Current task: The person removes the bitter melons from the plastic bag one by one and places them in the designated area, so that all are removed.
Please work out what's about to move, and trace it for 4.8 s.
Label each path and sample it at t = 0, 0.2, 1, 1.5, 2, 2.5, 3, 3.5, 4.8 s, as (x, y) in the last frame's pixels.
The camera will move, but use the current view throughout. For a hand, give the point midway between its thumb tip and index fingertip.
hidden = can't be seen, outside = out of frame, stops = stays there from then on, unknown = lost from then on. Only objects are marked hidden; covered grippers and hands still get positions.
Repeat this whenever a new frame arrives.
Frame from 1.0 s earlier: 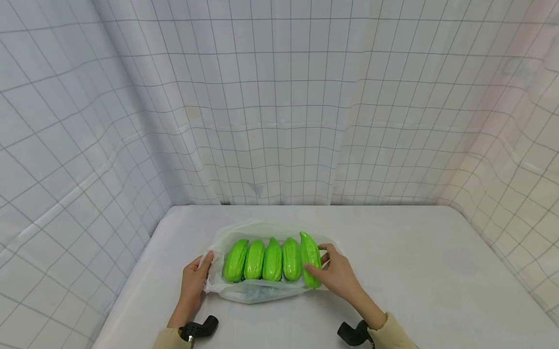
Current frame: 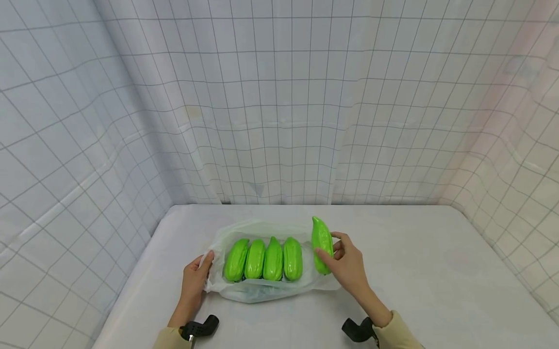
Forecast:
green bitter melon: (322, 246) (327, 242) (340, 237) (344, 235) (350, 235) (355, 235) (358, 238) (358, 242) (356, 247)
right hand: (314, 242) (318, 238) (332, 232) (337, 230) (343, 230) (347, 230) (350, 233) (350, 236) (349, 242)

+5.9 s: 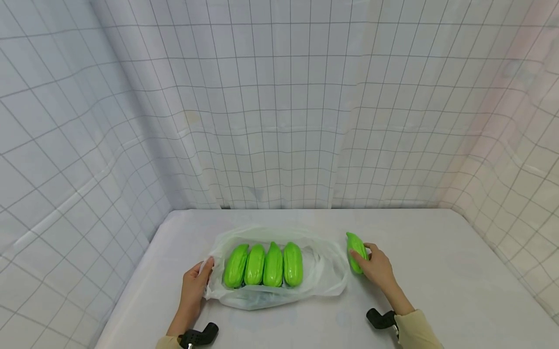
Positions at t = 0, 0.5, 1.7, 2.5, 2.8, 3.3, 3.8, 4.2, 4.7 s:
right hand: (350, 249) (350, 248) (348, 255) (354, 256) (354, 257) (353, 257) (355, 247) (352, 235) (338, 231)

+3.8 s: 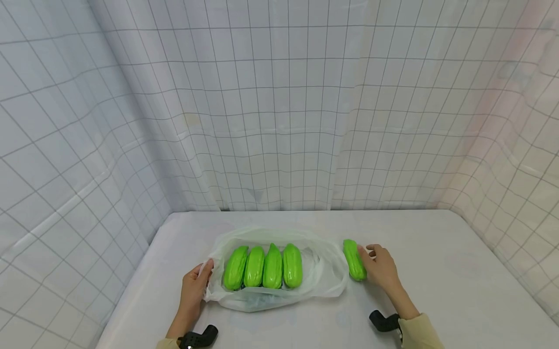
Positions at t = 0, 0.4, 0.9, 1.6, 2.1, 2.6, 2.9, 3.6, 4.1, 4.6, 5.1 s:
right hand: (354, 248) (351, 236) (337, 232) (306, 244) (296, 254) (290, 253) (286, 252) stops

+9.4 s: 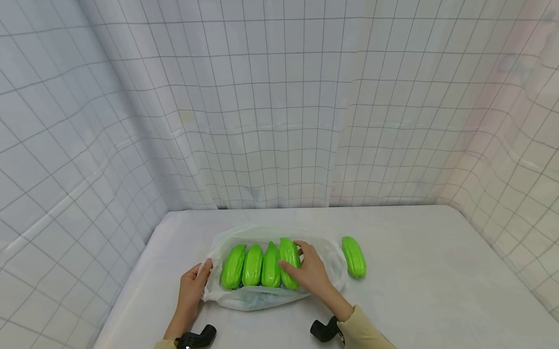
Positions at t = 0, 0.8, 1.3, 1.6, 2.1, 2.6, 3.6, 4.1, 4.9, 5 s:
green bitter melon: (289, 264) (294, 257) (300, 253) (305, 251) (315, 246) (327, 240) (354, 232) (367, 232) (373, 237) (373, 239)
right hand: (278, 251) (284, 246) (291, 242) (295, 241) (305, 235) (318, 229) (348, 223) (361, 224) (365, 229) (365, 229)

